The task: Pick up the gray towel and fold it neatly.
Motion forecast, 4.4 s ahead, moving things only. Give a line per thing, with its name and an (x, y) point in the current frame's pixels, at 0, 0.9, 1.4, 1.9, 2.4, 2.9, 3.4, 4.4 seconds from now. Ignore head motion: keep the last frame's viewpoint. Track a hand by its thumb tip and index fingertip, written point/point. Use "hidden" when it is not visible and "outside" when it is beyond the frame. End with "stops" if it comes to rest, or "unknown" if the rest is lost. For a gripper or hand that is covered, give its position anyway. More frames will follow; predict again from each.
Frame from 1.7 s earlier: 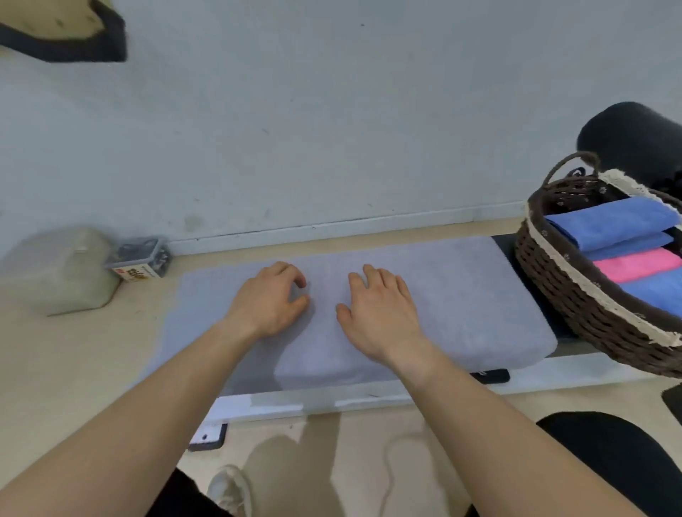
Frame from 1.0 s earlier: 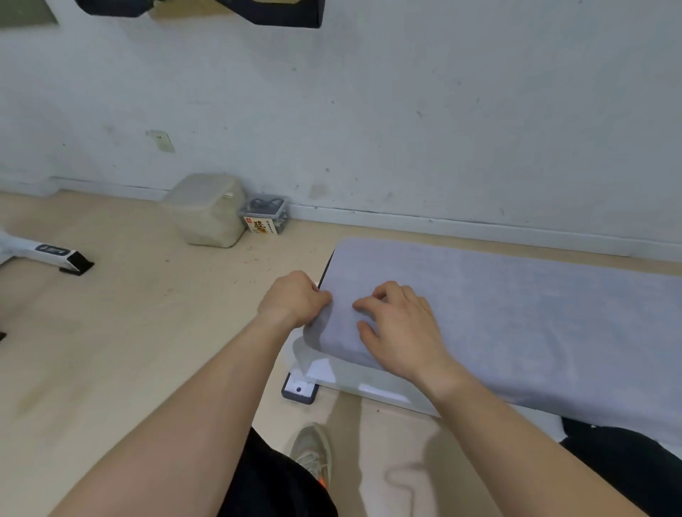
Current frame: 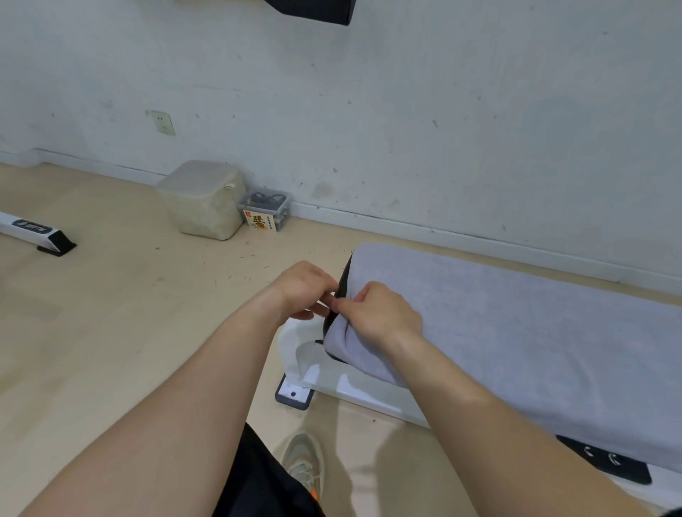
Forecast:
gray towel: (506, 341) (490, 324) (555, 345) (636, 374) (633, 390) (602, 374) (660, 396) (665, 382)
left hand: (330, 287)/(340, 292) (337, 204)/(340, 202) (399, 174)/(395, 175) (644, 205)/(658, 203) outside (645, 300)/(639, 291) (646, 338)/(669, 333) outside
right hand: (339, 297)/(356, 311) (312, 313)/(314, 305) (492, 328)/(464, 308) outside outside outside (661, 336)/(660, 334) outside

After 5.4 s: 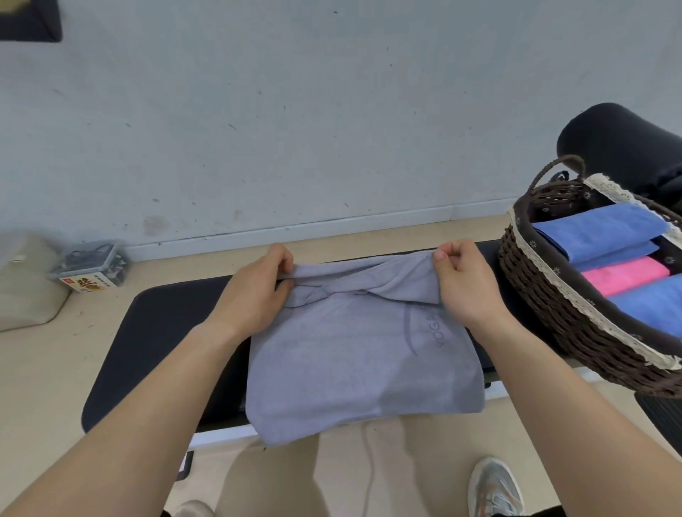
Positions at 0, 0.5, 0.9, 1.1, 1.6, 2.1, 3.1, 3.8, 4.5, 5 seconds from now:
gray towel: (362, 346) (362, 346) (341, 340) (342, 337) (335, 362) (305, 359) (311, 312) (311, 320) stops
left hand: (285, 280)/(286, 275) (257, 300)/(261, 298) (229, 267)/(219, 266) (223, 266)/(214, 257) (190, 276)/(194, 281) (165, 252)/(170, 254) (214, 309)/(219, 303) (209, 354)/(209, 352) (242, 332)/(233, 335) (310, 311)/(299, 272)
right hand: (442, 250)/(437, 252) (439, 253)/(436, 256) (423, 245)/(419, 246) (421, 235)/(420, 236) (436, 249)/(434, 261) (443, 225)/(442, 232) (414, 279)/(415, 281) (422, 327)/(420, 332) (396, 326)/(403, 335) (315, 313)/(325, 275)

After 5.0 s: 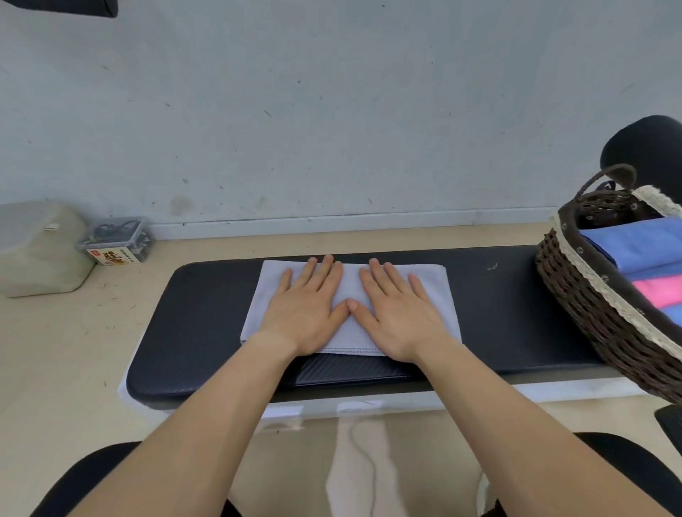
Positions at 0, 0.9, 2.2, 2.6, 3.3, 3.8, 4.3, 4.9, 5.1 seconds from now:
gray towel: (350, 307) (347, 316) (377, 321) (370, 311) (376, 311) stops
left hand: (348, 298)/(338, 259) (268, 305)/(236, 310) (389, 272)/(388, 261) (414, 299)/(413, 291) (357, 299)/(340, 260) (355, 301)/(337, 262) (357, 301)/(342, 264) (391, 314)/(382, 271) (389, 315)/(378, 270)
right hand: (354, 300)/(363, 264) (362, 341)/(355, 309) (415, 335)/(414, 305) (423, 326)/(423, 304) (398, 279)/(405, 249) (400, 285)/(417, 264) (408, 305)/(427, 283) (393, 312)/(396, 274) (391, 312)/(396, 273)

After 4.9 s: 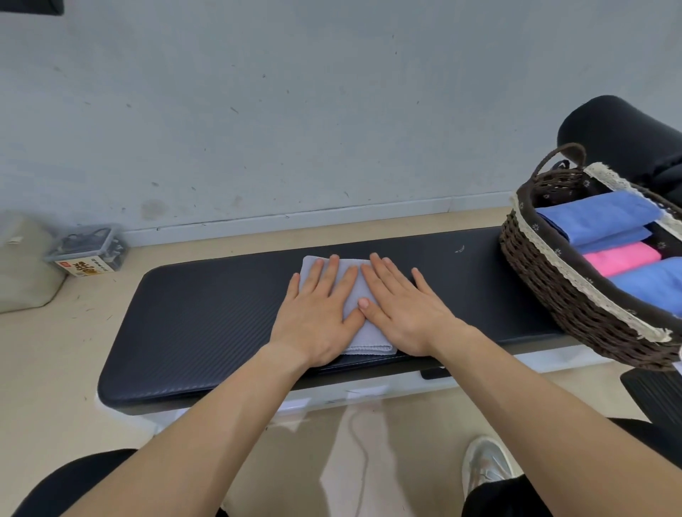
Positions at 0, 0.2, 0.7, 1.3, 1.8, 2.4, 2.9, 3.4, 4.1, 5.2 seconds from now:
gray towel: (347, 305) (347, 305) (347, 305) (342, 319) (343, 324) (333, 306) (335, 303) (333, 304) (340, 318) (341, 324)
left hand: (362, 301)/(351, 261) (360, 303)/(347, 259) (359, 302)/(338, 260) (311, 279)/(297, 260) (330, 295)/(343, 279) (305, 290)/(290, 274) (295, 270)/(288, 266) (291, 294)/(281, 283) (317, 358)/(296, 327) (349, 366)/(355, 312)
right hand: (363, 299)/(366, 263) (361, 299)/(365, 261) (360, 298)/(365, 261) (348, 303)/(356, 254) (343, 294)/(337, 272) (363, 280)/(364, 278) (372, 277)/(369, 273) (373, 280)/(368, 267) (390, 299)/(382, 297) (350, 312)/(344, 276)

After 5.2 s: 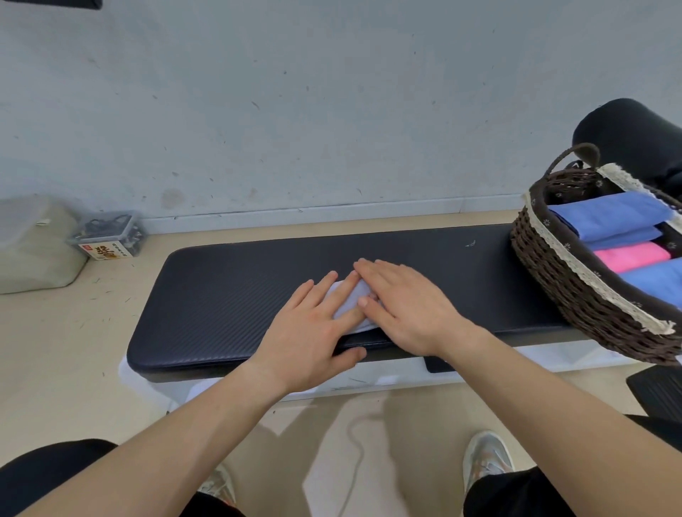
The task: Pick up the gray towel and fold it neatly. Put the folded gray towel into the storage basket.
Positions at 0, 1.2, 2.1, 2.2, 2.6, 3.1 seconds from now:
gray towel: (354, 307) (354, 307) (637, 241) outside (670, 257) (645, 266)
left hand: (361, 346)/(368, 297) (345, 274)/(334, 266) (623, 215)/(575, 201) (649, 211)/(619, 180) (623, 243)/(625, 235) (633, 250)/(598, 238)
right hand: (364, 295)/(359, 262) (364, 268)/(363, 249) (676, 225)/outside outside outside (662, 251)/(628, 209)

